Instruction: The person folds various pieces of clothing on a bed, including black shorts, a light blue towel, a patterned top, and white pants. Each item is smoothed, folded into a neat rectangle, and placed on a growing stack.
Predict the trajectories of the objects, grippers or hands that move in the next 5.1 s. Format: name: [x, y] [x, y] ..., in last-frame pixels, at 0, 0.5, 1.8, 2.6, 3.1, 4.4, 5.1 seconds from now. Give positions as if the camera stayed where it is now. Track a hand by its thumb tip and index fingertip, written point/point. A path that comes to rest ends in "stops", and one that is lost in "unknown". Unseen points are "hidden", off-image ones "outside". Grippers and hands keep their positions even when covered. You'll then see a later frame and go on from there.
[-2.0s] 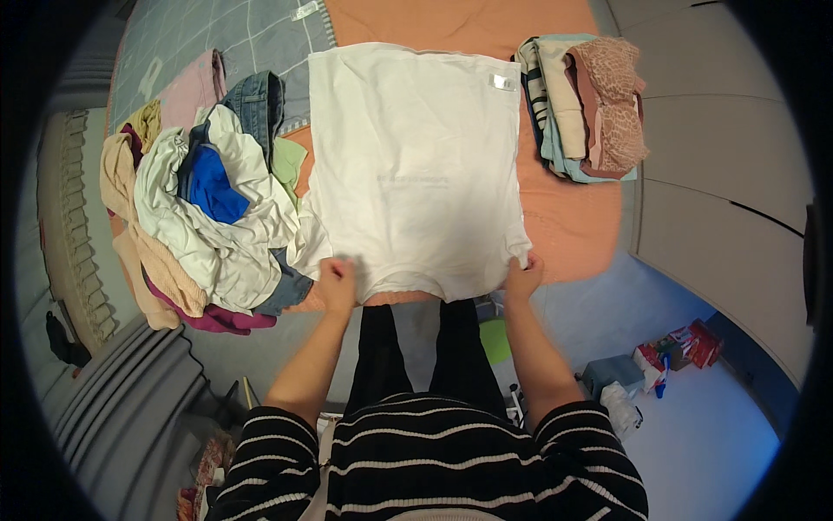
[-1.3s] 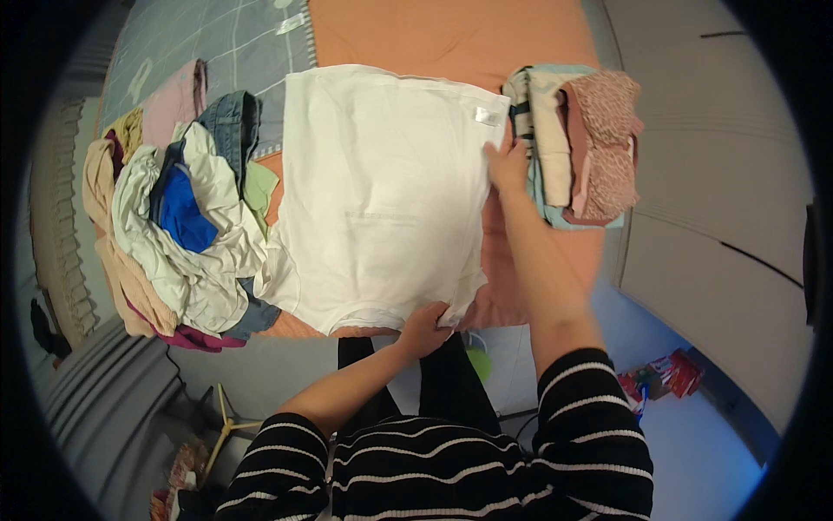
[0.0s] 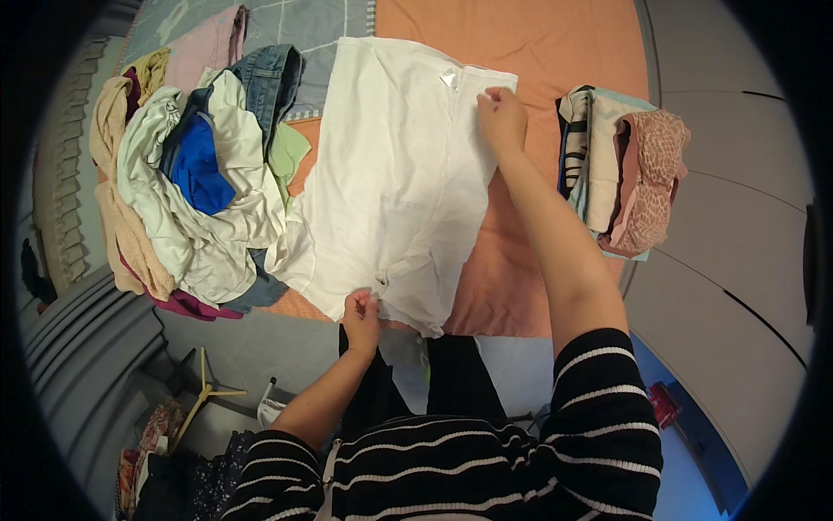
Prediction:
left hand: [375, 299]/[372, 293] [404, 282]/[396, 275] [368, 302]/[348, 291] [422, 293]/[420, 281] [408, 263]/[398, 239] [441, 272]/[413, 232] [442, 347]/[432, 319]
right hand: [481, 99]/[488, 96] [466, 86]/[472, 70] [440, 377]/[435, 369] [439, 307]/[428, 297] [435, 219]/[420, 201] [439, 142]/[428, 110] [479, 144]/[492, 114]

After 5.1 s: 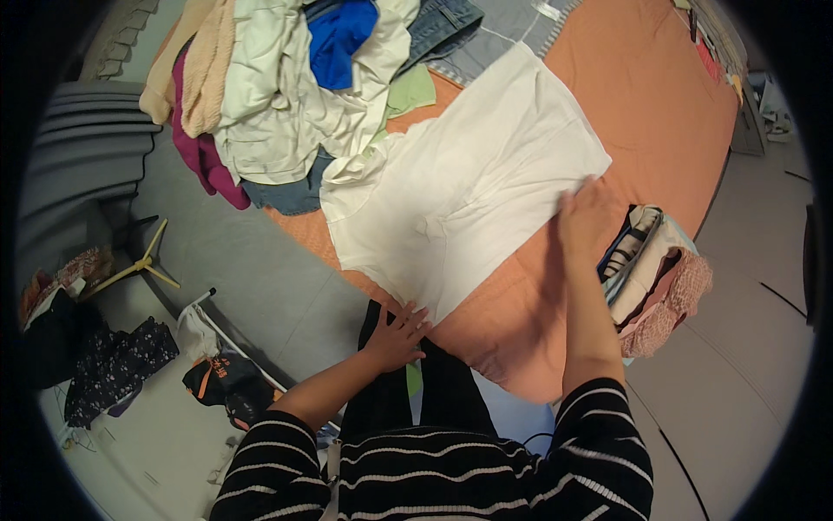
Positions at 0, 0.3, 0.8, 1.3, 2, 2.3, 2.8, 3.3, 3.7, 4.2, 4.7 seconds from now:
white T-shirt: [462, 189] [465, 186] [463, 188] [453, 182] [483, 190] [475, 202] [481, 200] [486, 199] stops
left hand: [421, 350]/[428, 320] [358, 223]/[323, 209] [351, 201]/[338, 208] [323, 214]/[328, 216] [375, 253]/[364, 241] [351, 243]/[348, 236] [411, 286]/[408, 264] [455, 242]/[460, 206] [455, 254]/[457, 214] stops
right hand: [563, 198]/[588, 182] [503, 186]/[504, 170] [516, 50]/[533, 53] [530, 39]/[534, 47] [457, 209]/[481, 199] [462, 239]/[467, 231] [454, 235]/[456, 241] [530, 134]/[532, 139] [479, 184]/[475, 155] [514, 148]/[521, 116] [552, 190]/[564, 172]

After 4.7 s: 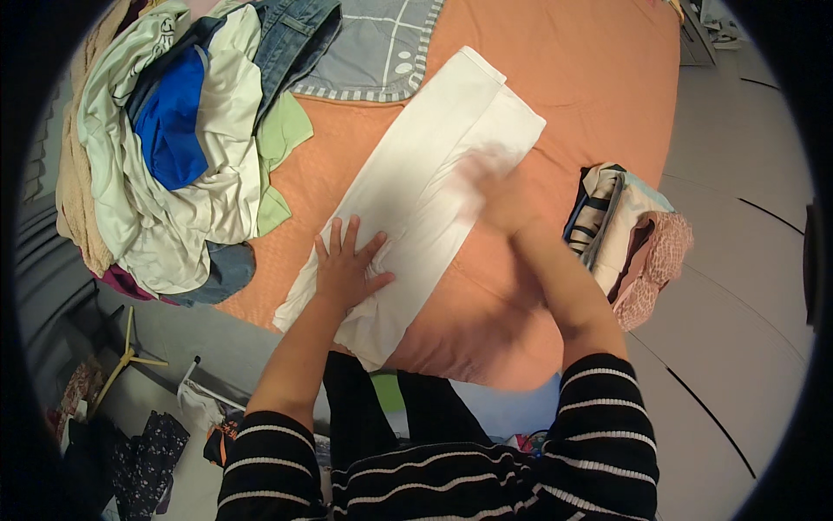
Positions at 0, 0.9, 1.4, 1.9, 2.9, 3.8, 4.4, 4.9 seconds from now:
white T-shirt: [416, 206] [404, 221] [401, 217] [396, 218] [396, 268] [382, 302] [417, 231] [419, 238]
left hand: [391, 278]/[381, 236] [311, 357]/[305, 340] [293, 292]/[286, 282] [286, 287]/[279, 287] [297, 303]/[302, 311] [322, 359]/[319, 340] [359, 196]/[337, 185] [401, 181]/[390, 176]
right hand: [485, 179]/[494, 153] [360, 338]/[380, 316] [363, 329]/[371, 326] [400, 298]/[419, 294] [428, 351]/[420, 353] [397, 377]/[398, 356] [471, 252]/[473, 254] [479, 230]/[477, 231]

